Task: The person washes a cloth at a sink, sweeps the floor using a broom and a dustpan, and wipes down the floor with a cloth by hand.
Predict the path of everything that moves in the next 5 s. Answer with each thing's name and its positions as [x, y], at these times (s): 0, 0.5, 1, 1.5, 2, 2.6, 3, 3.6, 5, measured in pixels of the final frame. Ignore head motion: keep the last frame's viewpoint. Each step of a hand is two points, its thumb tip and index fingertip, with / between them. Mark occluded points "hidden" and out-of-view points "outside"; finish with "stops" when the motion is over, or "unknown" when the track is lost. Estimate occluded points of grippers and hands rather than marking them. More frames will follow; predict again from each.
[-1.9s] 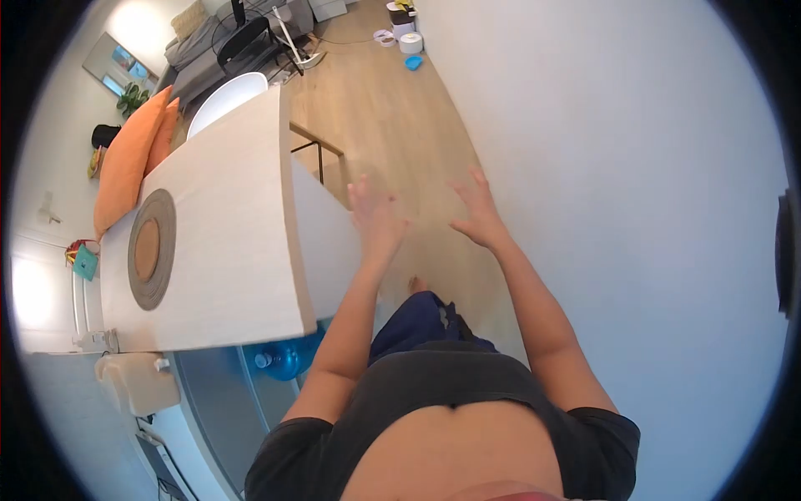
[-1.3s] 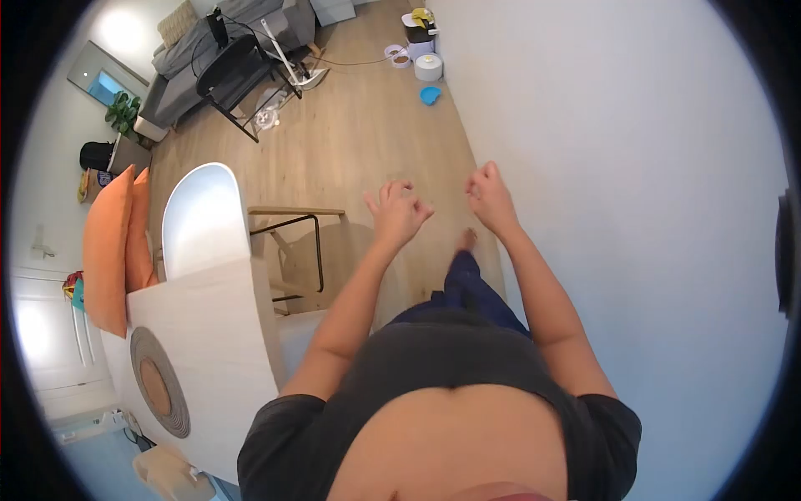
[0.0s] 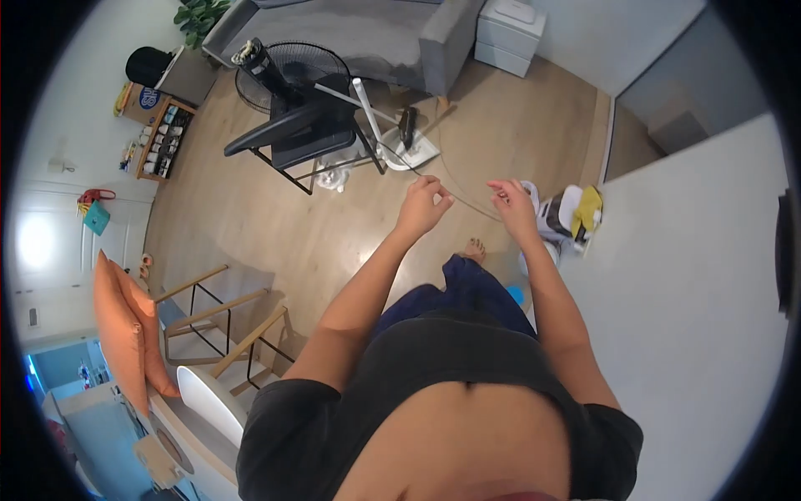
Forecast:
broom with white handle and dark bristles: [373, 110] [373, 110] [362, 122] [383, 113] [419, 128] [463, 142] [501, 137] [490, 92] [523, 142]
white long-handled dustpan: [400, 152] [400, 152] [400, 152] [400, 152] [400, 152] [402, 153] [426, 142] [445, 139] [459, 139]
left hand: [449, 198]/[443, 193] [394, 83]/[388, 86] [306, 72]/[299, 83] [349, 50]/[341, 55] [391, 53]/[385, 31] [376, 94]/[374, 93] [414, 65]/[411, 68] [453, 68]/[449, 70] [478, 70]/[476, 69]
right hand: [491, 194]/[491, 187] [413, 65]/[413, 63] [377, 40]/[376, 40] [395, 44]/[394, 46] [422, 73]/[421, 75] [456, 96]/[459, 102] [500, 102]/[507, 100] [502, 71]/[503, 72] [546, 114]/[547, 115]

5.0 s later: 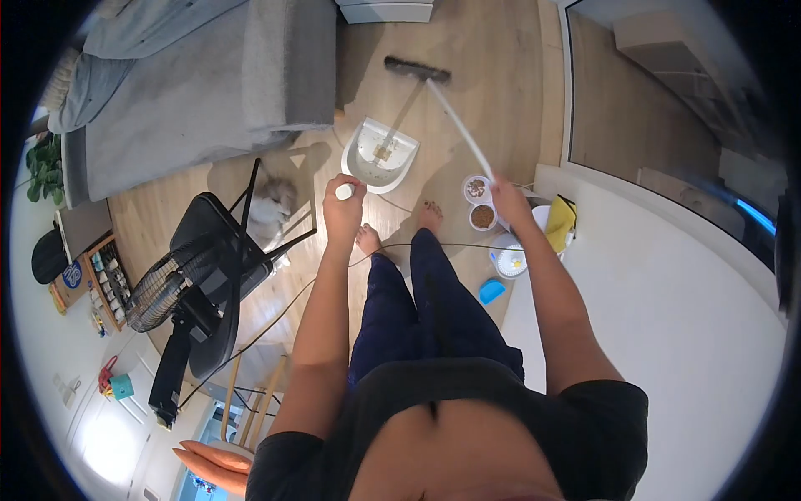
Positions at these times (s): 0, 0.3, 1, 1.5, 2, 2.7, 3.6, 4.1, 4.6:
broom with white handle and dark bristles: [458, 124] [436, 166] [405, 149] [448, 185] [519, 84] [499, 46] [565, 49] [492, 173] [569, 150]
white long-handled dustpan: [377, 160] [376, 160] [356, 178] [370, 168] [390, 158] [407, 137] [427, 128] [423, 133] [420, 146]
left hand: [362, 187]/[357, 185] [356, 190]/[352, 188] [319, 224]/[317, 225] [285, 261]/[283, 259] [338, 196]/[336, 200] [392, 166]/[389, 167] [414, 151]/[413, 150] [412, 150]/[411, 150] [400, 182]/[398, 180]
right hand: [492, 185]/[494, 171] [471, 230]/[472, 212] [441, 207]/[442, 191] [475, 282]/[483, 261] [523, 140]/[531, 129] [517, 100]/[517, 94] [570, 83]/[571, 78] [510, 256]/[515, 239] [558, 201]/[563, 192]

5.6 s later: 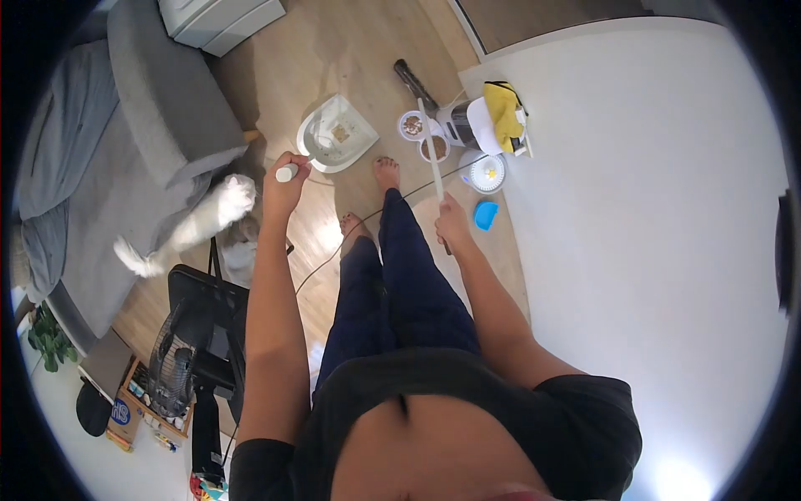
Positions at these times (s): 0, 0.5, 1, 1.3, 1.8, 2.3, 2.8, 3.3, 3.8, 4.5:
broom with white handle and dark bristles: [432, 148] [413, 146] [406, 144] [382, 173] [384, 180] [406, 234] [390, 208] [325, 65] [294, 115] [291, 105]
white long-handled dustpan: [333, 137] [327, 145] [321, 149] [317, 156] [303, 205] [296, 226] [298, 219] [292, 201] [296, 205] [292, 224]
left hand: [307, 166]/[303, 163] [308, 162]/[306, 162] [307, 164]/[303, 164] [298, 174]/[294, 173] [281, 247]/[277, 244] [287, 257]/[283, 255] [278, 250]/[275, 246] [287, 259]/[284, 259] [294, 261]/[297, 263] [301, 266]/[304, 268]
right hand: [441, 204]/[442, 194] [410, 197]/[410, 186] [413, 192]/[415, 180] [416, 233]/[414, 219] [412, 232]/[412, 217] [426, 285]/[426, 270] [428, 266]/[424, 255] [347, 100]/[347, 95] [344, 125]/[349, 121] [361, 118]/[351, 104]

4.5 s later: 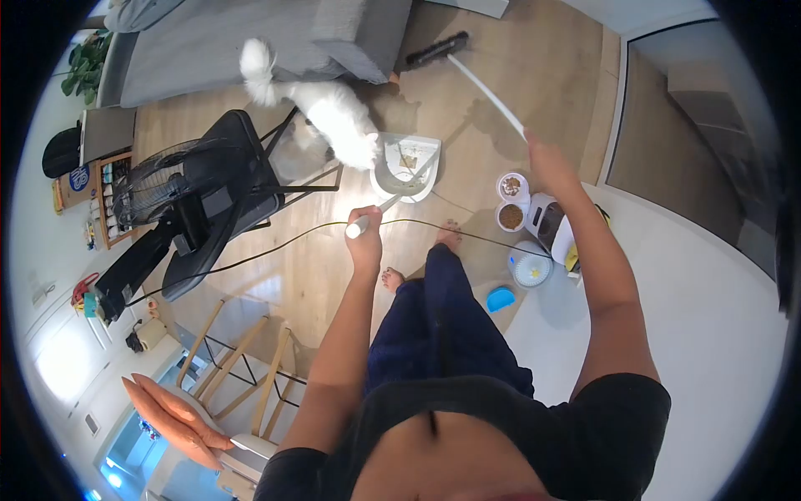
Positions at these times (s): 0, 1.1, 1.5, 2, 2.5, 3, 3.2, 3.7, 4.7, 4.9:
broom with white handle and dark bristles: [487, 91] [494, 171] [518, 71] [480, 228] [494, 178] [477, 241] [493, 153] [456, 83] [479, 396] [486, 422]
white long-handled dustpan: [403, 172] [401, 174] [421, 174] [408, 191] [402, 243] [386, 256] [387, 234] [388, 180] [390, 349] [394, 409]
left hand: [377, 209]/[376, 213] [379, 217]/[376, 215] [391, 223]/[387, 224] [392, 233]/[387, 233] [377, 265]/[373, 262] [367, 274]/[364, 271] [368, 263]/[366, 263] [377, 231]/[374, 228] [355, 366]/[353, 364] [330, 410]/[326, 409]
right hand: [526, 152]/[525, 135] [558, 220]/[552, 205] [531, 102]/[529, 104] [527, 293]/[526, 280] [508, 230]/[507, 228] [494, 314]/[499, 300] [508, 213]/[512, 202] [475, 126]/[478, 122] [477, 463]/[493, 444] unknown

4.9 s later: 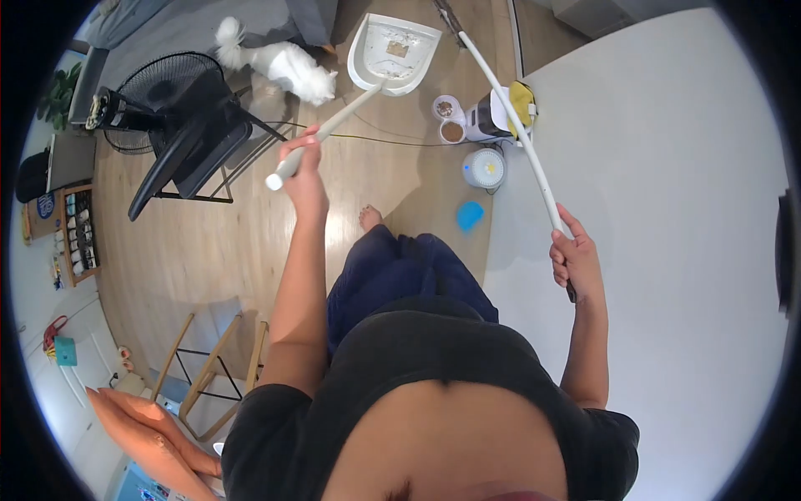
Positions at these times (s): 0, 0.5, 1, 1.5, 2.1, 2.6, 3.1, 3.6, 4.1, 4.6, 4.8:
broom with white handle and dark bristles: [494, 135] [545, 250] [499, 292] [463, 214] [471, 252] [459, 270] [436, 283] [422, 178] [400, 163] [395, 171] [372, 137]
white long-handled dustpan: [390, 63] [432, 200] [418, 265] [400, 258] [411, 257] [410, 258] [403, 264] [376, 244] [354, 211] stops
left hand: [319, 141]/[315, 141] [349, 289]/[345, 291] [360, 333]/[358, 335] [363, 307]/[362, 308] [386, 286]/[384, 285] [399, 276]/[395, 275] [395, 277]/[391, 277] [353, 278]/[351, 277] [337, 245]/[336, 246] [331, 254]/[329, 256] [332, 259]/[329, 261]

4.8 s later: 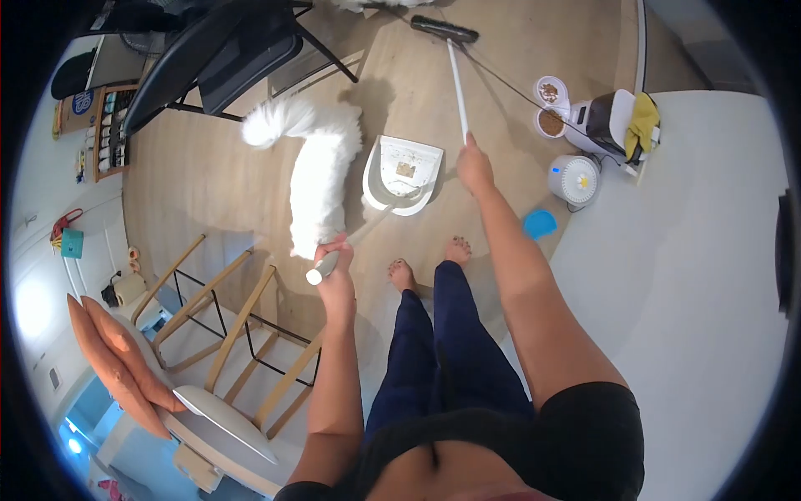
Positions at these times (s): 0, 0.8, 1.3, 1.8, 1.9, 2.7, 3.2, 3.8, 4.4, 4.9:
broom with white handle and dark bristles: [458, 88] [405, 101] [434, 128] [446, 198] [435, 184] [513, 283] [437, 339] [509, 413] [541, 365] [504, 385]
white long-handled dustpan: [400, 180] [375, 193] [369, 205] [367, 258] [366, 281] [377, 333] [384, 343] [403, 348] [411, 351] [395, 348]
left hand: [347, 246]/[343, 247] [344, 263]/[343, 262] [343, 259]/[342, 262] [341, 295]/[340, 296] [338, 316]/[337, 316] [343, 354]/[341, 352] [355, 352]/[351, 353] [365, 357]/[362, 353] [384, 360]/[380, 357] [387, 361]/[383, 357]
right hand: [465, 152]/[472, 135] [437, 159]/[439, 144] [473, 191]/[480, 186] [490, 262]/[491, 241] [466, 238]/[468, 218] [518, 336]/[523, 323] [461, 383]/[467, 369] [513, 439]/[506, 442] [549, 390]/[546, 392] [513, 408]/[508, 412]

